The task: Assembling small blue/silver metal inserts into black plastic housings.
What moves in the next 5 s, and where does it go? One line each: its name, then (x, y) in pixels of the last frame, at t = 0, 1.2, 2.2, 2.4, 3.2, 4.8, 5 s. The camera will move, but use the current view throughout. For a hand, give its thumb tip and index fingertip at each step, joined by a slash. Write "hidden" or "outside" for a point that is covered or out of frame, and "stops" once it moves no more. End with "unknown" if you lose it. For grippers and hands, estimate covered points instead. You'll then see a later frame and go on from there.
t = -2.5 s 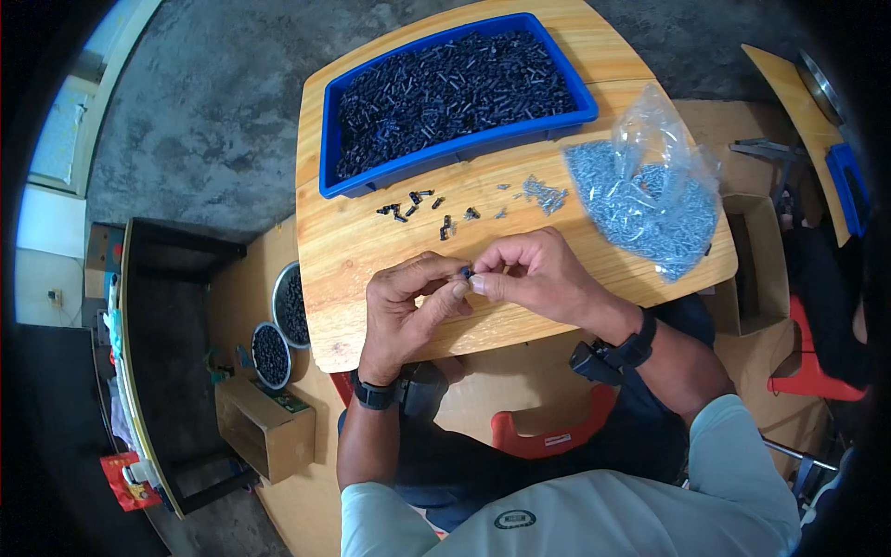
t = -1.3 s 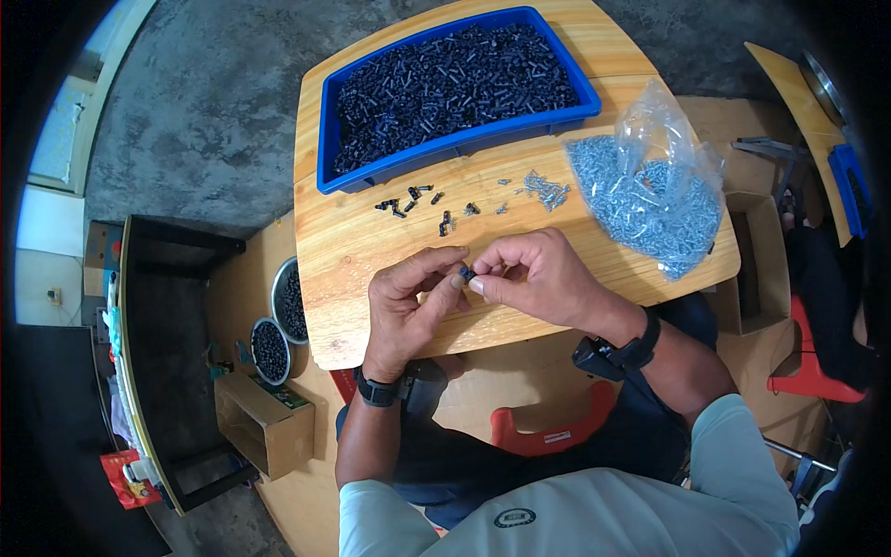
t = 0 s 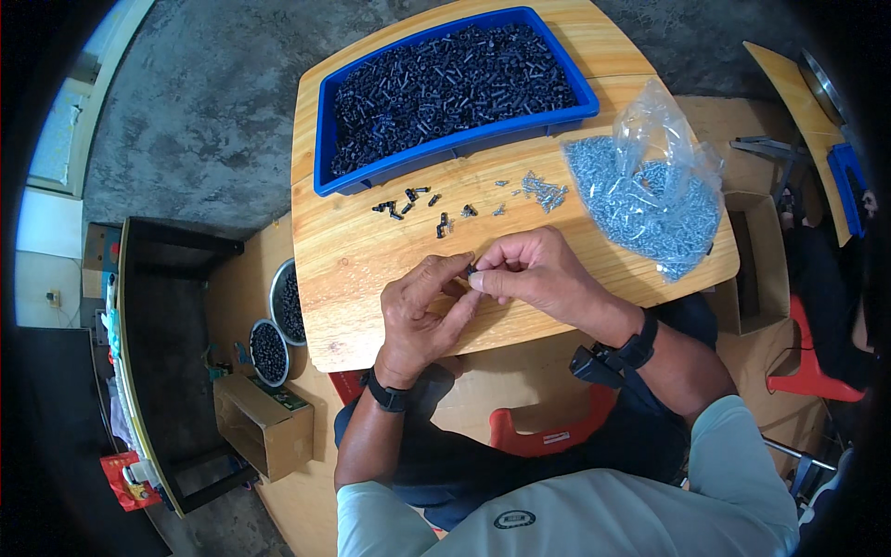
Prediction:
black plastic housing: (471, 270) hidden (474, 305) (468, 300) (466, 290) (459, 280) (460, 281)
left hand: (475, 292)/(469, 255) (484, 303)/(477, 273) (482, 306)/(475, 276) (480, 306)/(469, 277) (477, 303)/(468, 276) (474, 294)/(458, 256) (477, 293)/(459, 255)
right hand: (475, 278)/(473, 281) (478, 300)/(485, 311) (479, 305)/(479, 312) (481, 303)/(471, 308) (478, 301)/(476, 297) (474, 282)/(469, 285) (477, 283)/(473, 285)

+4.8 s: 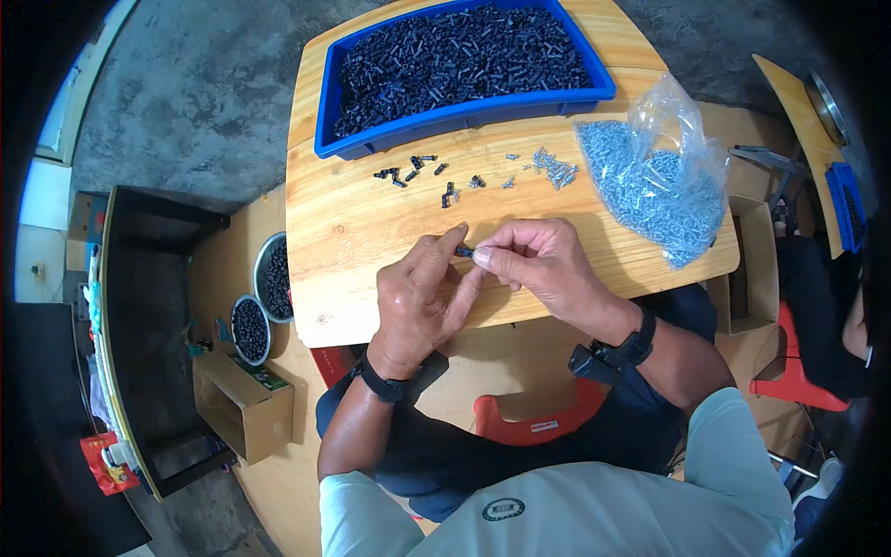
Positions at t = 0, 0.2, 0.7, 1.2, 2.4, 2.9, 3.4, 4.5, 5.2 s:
black plastic housing: (464, 252) (465, 253) (476, 273) hidden (285, 367) hidden hidden hidden hidden
black plastic housing: (445, 201) (445, 201) (445, 201) (445, 201) (445, 201) (445, 201) (445, 201) hidden (451, 224)
left hand: (477, 268)/(464, 226) (480, 267)/(465, 225) (485, 289)/(479, 256) (487, 291)/(481, 258) (296, 357)/(290, 353) (301, 326)/(298, 318) (412, 226)/(406, 214) (472, 235)/(470, 232) (460, 226)/(460, 216)
right hand: (480, 254)/(473, 257) (483, 255)/(478, 258) (481, 288)/(483, 295) (486, 287)/(488, 295) (544, 151)/(520, 167) (534, 145)/(516, 164) (525, 151)/(509, 168) (482, 225)/(477, 230) (500, 224)/(488, 225)

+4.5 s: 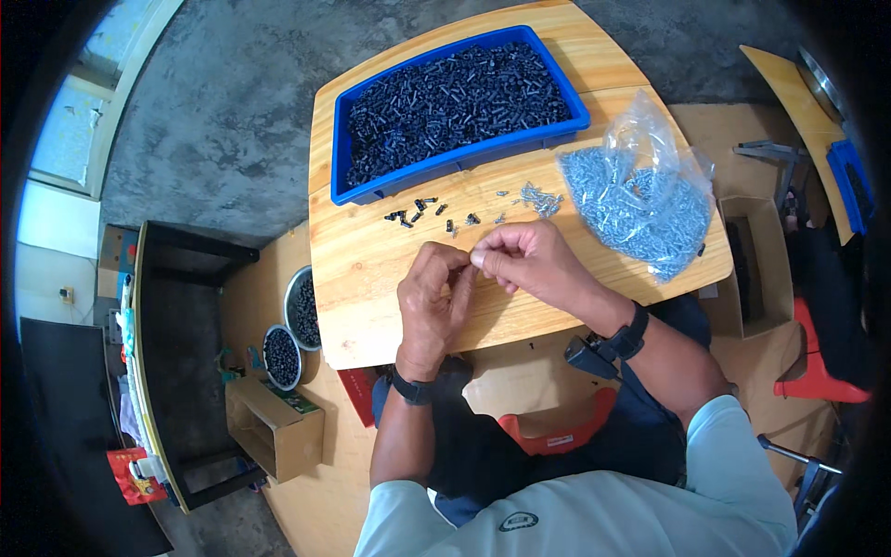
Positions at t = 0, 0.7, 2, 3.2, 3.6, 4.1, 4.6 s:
black plastic housing: (419, 205) (419, 205) (399, 225) (490, 263) (497, 271) (509, 289) (535, 277)
left hand: (470, 267)/(467, 265) (460, 259)/(459, 251) (410, 224)/(406, 223) (488, 275)/(483, 263) (494, 286)/(492, 263) (516, 304)/(508, 281) (492, 234)/(483, 222)
right hand: (477, 258)/(475, 262) (493, 256)/(484, 257) (484, 258)/(483, 272) (495, 258)/(493, 273) (496, 264)/(495, 280) (511, 288)/(512, 299) (529, 287)/(533, 290)

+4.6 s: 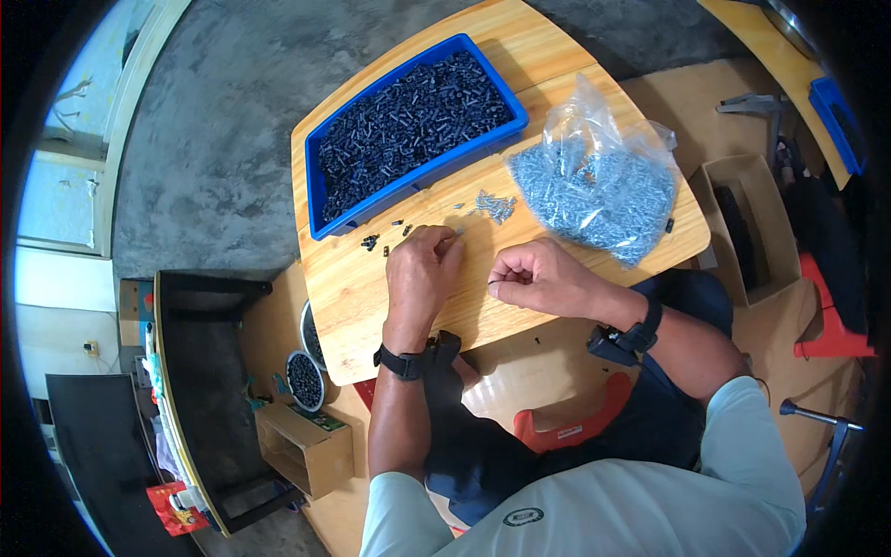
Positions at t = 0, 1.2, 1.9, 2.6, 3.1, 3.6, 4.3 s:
black plastic housing: (491, 283) hidden (510, 262) hidden hidden (545, 445) (592, 421)
left hand: (458, 245)/(449, 234) (480, 230)/(473, 237) (498, 320)/(499, 311) (514, 325)/(511, 322) (506, 296)/(506, 298) (494, 308)/(497, 297) (511, 313)/(503, 294)
right hand: (493, 291)/(500, 293) (503, 256)/(501, 264) (513, 269)/(516, 272) (525, 251)/(524, 255) (525, 259)/(517, 260) (554, 428)/(538, 424) (600, 411)/(586, 408)

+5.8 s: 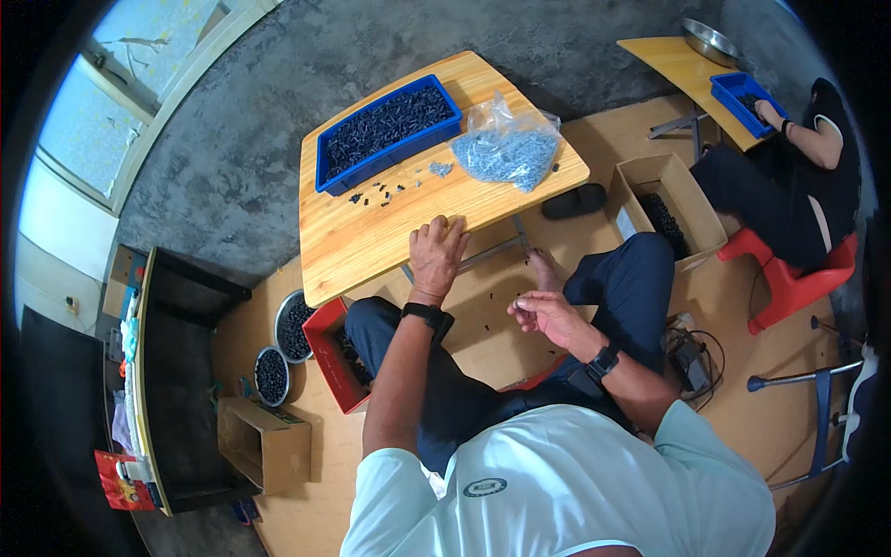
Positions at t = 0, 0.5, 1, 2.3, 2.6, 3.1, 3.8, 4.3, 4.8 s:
black plastic housing: hidden hidden hidden (490, 311) (491, 315) (490, 325) (486, 340) (493, 341) (494, 339)
left hand: (468, 238)/(463, 221) (456, 242)/(435, 228) (456, 244)/(435, 242) (488, 321)/(479, 306) (486, 322)/(484, 311) (483, 331)/(481, 322) (481, 340)/(479, 333) (489, 349)/(490, 339) (501, 350)/(494, 330)
right hand: (522, 300)/(515, 305) (519, 305)/(513, 310) (520, 309)/(515, 315) (501, 307)/(488, 308) (503, 310)/(491, 310) (496, 329)/(487, 319) (493, 347)/(491, 335) (498, 348)/(494, 344) (501, 340)/(494, 340)

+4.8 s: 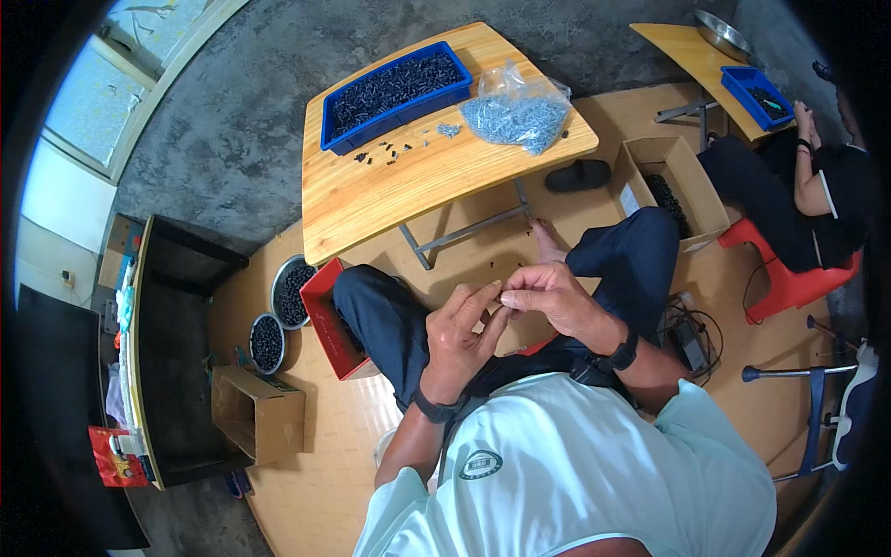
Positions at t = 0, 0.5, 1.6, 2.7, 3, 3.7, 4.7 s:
black plastic housing: (391, 162) (391, 162) hidden (388, 161) (450, 209) hidden (489, 293)
left hand: (507, 308)/(500, 286) (503, 304)/(496, 293) (390, 166)/(388, 165) (385, 176)/(382, 172) (449, 231)/(446, 225) (483, 288)/(487, 277) (483, 305)/(482, 295)
right hand: (507, 298)/(499, 299) (505, 296)/(497, 298) (510, 259)/(506, 264) (509, 271)/(506, 277) (505, 261)/(499, 266) (495, 289)/(492, 284) (499, 312)/(491, 308)

